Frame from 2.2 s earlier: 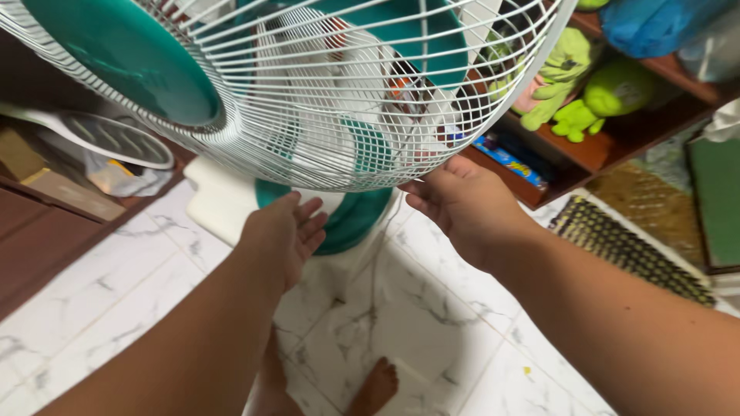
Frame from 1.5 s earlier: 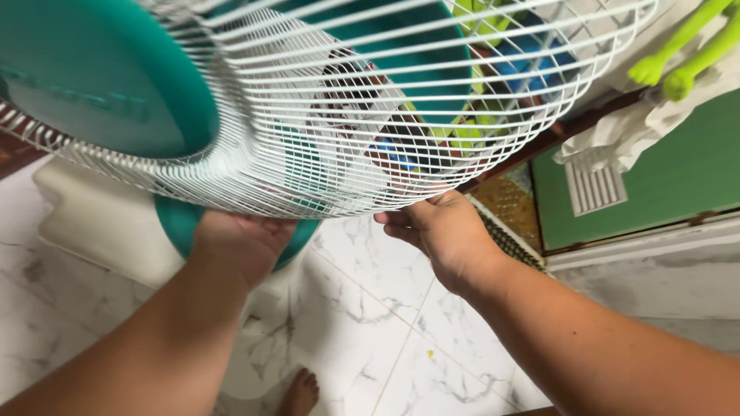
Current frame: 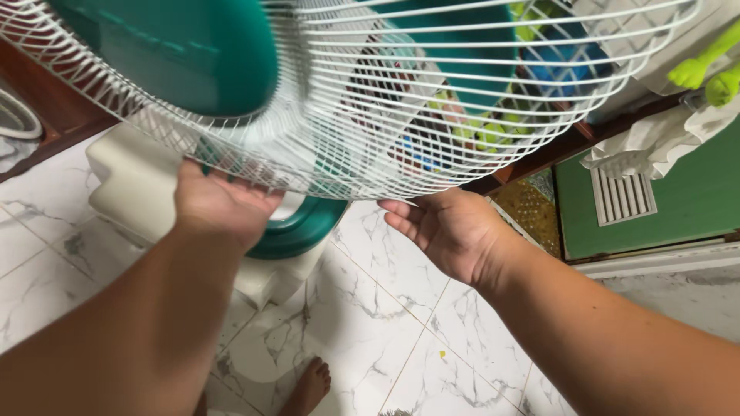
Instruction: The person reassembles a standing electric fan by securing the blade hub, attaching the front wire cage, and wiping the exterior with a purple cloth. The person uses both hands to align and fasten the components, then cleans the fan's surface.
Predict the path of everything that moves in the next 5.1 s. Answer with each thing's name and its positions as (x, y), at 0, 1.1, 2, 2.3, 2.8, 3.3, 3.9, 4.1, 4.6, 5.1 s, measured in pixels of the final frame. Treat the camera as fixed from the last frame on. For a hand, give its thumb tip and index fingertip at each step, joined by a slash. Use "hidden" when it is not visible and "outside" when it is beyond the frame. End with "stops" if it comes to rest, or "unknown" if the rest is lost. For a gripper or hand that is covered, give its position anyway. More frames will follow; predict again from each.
white and teal electric fan: (324, 92) (299, 118) (306, 129) (310, 130) (311, 128) (315, 131) (317, 138) stops
left hand: (192, 151)/(240, 141) (261, 169)/(300, 161) (267, 168)/(324, 165) (276, 161)/(325, 162) (301, 163)/(330, 163) (319, 164)/(337, 167) (322, 162)/(347, 164) (319, 162)/(341, 162) (327, 162)/(349, 161) (330, 161)/(352, 163)
right hand: (416, 188)/(397, 180) (375, 174)/(358, 176) (391, 181)/(368, 186) (394, 175)/(373, 178) (382, 169)/(369, 176) (393, 160)/(374, 161) (396, 164)/(385, 164) (392, 167)/(382, 166) (395, 169)/(377, 182) (391, 167)/(376, 174)

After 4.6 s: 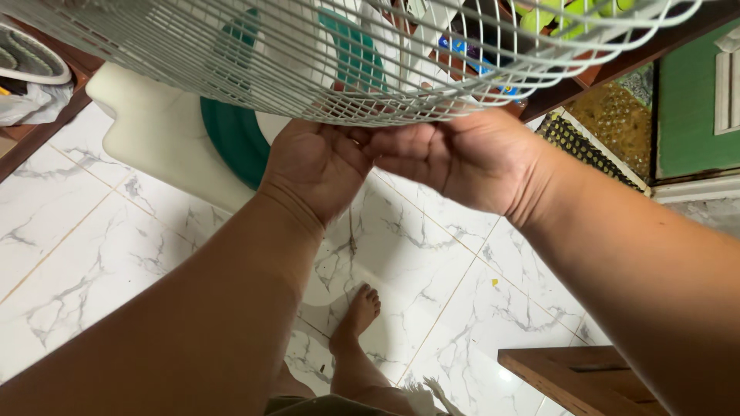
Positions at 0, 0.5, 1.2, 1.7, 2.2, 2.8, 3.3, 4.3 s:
white and teal electric fan: (312, 58) (312, 55) (323, 47) (294, 34) (235, 0) outside outside (232, 1)
left hand: (327, 89)/(354, 85) (331, 88)/(357, 87) (335, 84)/(362, 75) (301, 112)/(321, 105) outside outside outside outside
right hand: (411, 87)/(389, 109) (405, 85)/(387, 98) (419, 104)/(420, 73) (426, 101)/(405, 107) (401, 102)/(380, 96) (417, 87)/(391, 73) (406, 84)/(379, 62) (412, 100)/(385, 78)

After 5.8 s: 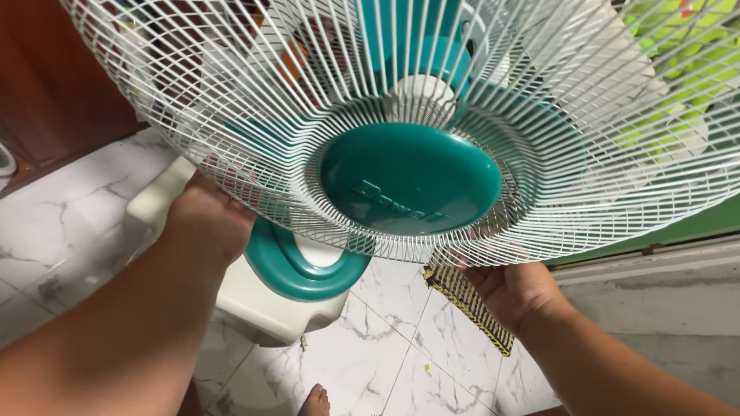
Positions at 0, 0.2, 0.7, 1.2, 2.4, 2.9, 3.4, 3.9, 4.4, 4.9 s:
white and teal electric fan: (399, 133) (401, 131) (393, 129) (386, 122) (379, 106) (348, 112) (379, 116) (387, 119) stops
left hand: (205, 169)/(226, 150) (203, 165)/(226, 147) (207, 171)/(229, 152) (208, 169)/(233, 147) (217, 153)/(236, 133) (201, 179)/(235, 167) (127, 179)/(172, 194) outside unknown
right hand: (487, 229)/(481, 227) (485, 225)/(480, 221) (484, 220)/(477, 219) (568, 172)/(542, 166) outside outside (688, 84)/outside (521, 282)/(511, 270) outside outside

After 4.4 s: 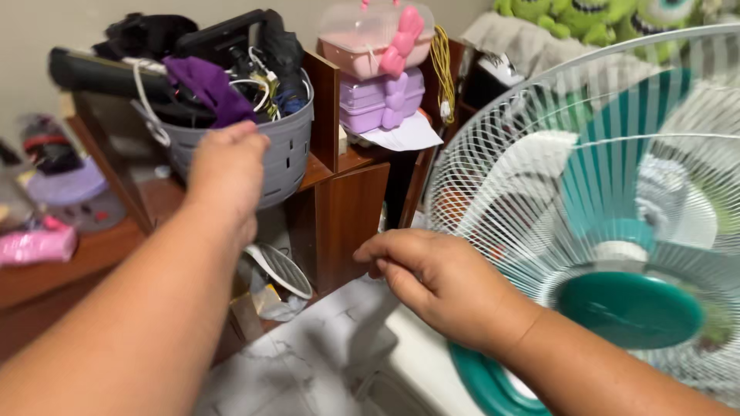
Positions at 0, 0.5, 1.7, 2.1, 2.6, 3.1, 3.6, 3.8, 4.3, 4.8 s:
white and teal electric fan: (607, 237) (607, 237) (607, 237) (607, 237) (588, 203) (600, 210) (574, 199) (562, 200) (552, 202) (555, 202)
purple cloth: (213, 90) (164, 77) (439, 184) (601, 261) (700, 306) (731, 341) (685, 290) (621, 254) (635, 246) (618, 234)
left hand: (268, 135)/(264, 123) (230, 119)/(227, 123) (492, 236)/(443, 178) (590, 269)/(559, 238) (643, 310)/(610, 249) (643, 306)/(608, 262) (598, 266)/(551, 230) (558, 240)/(514, 201) (553, 239)/(520, 205) (544, 218)/(507, 195)
right hand: (389, 268)/(368, 255) (334, 219)/(324, 216) (505, 182)/(472, 172) outside outside outside outside outside outside outside

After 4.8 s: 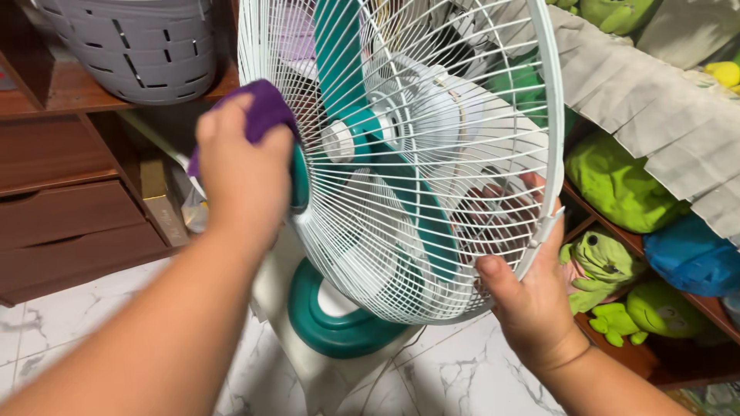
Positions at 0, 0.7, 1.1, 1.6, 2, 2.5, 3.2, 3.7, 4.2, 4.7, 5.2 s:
purple cloth: (257, 118) (267, 143) (262, 135) (257, 186) (280, 217) (309, 244) (272, 160) (308, 227) (330, 261) (321, 218) (304, 162)
left hand: (282, 126)/(255, 96) (288, 178)/(268, 134) (285, 152)/(271, 111) (241, 111)/(256, 120) (262, 151)/(286, 167) (286, 180)/(312, 186) (251, 88)/(263, 98) (285, 171)/(291, 163) (307, 206)/(310, 182) (310, 197)/(283, 174) (301, 157)/(263, 133)
right hand: (477, 252)/(527, 175) (465, 259)/(526, 178) (470, 264)/(521, 179) (463, 270)/(526, 182) (466, 267)/(531, 180) (479, 250)/(526, 172) (460, 268)/(527, 181) (472, 266)/(523, 174) (458, 260)/(530, 185) (464, 264)/(531, 187) (466, 272)/(532, 189)

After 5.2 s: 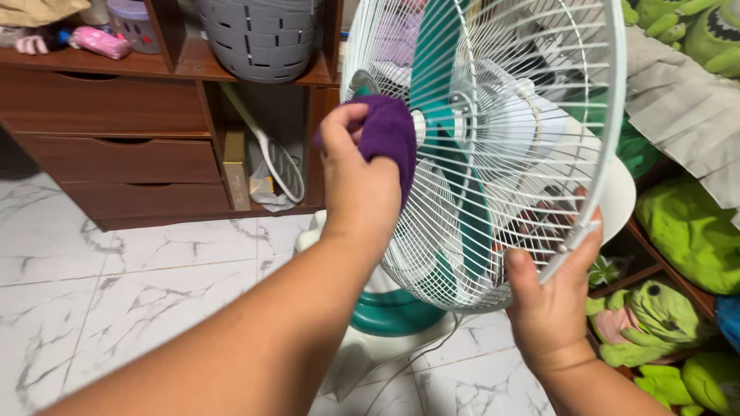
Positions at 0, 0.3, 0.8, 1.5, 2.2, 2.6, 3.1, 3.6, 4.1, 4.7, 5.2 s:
white and teal electric fan: (462, 150) (455, 141) (449, 138) (447, 138) (455, 140) (448, 133) (444, 139) (460, 126) (442, 157) (464, 149) (458, 160)
purple cloth: (385, 136) (368, 84) (337, 145) (351, 176) (352, 63) (337, 135) (347, 180) (433, 180) (379, 234) (435, 181) (372, 141)
left hand: (384, 131)/(356, 107) (359, 96)/(344, 52) (330, 130)/(336, 108) (350, 161)/(351, 159) (356, 80)/(350, 48) (339, 116)/(333, 108) (352, 165)/(353, 153) (469, 252)/(459, 185) (386, 233)/(359, 191) (463, 240)/(415, 134) (384, 156)/(355, 116)
right hand: (511, 253)/(588, 195) (497, 246)/(575, 189) (502, 243)/(582, 185) (502, 244)/(577, 185) (490, 241)/(576, 185) (490, 241)/(570, 181) (496, 242)/(573, 188) (499, 249)/(582, 187) (493, 253)/(560, 191) (507, 243)/(567, 178) (498, 246)/(572, 178)

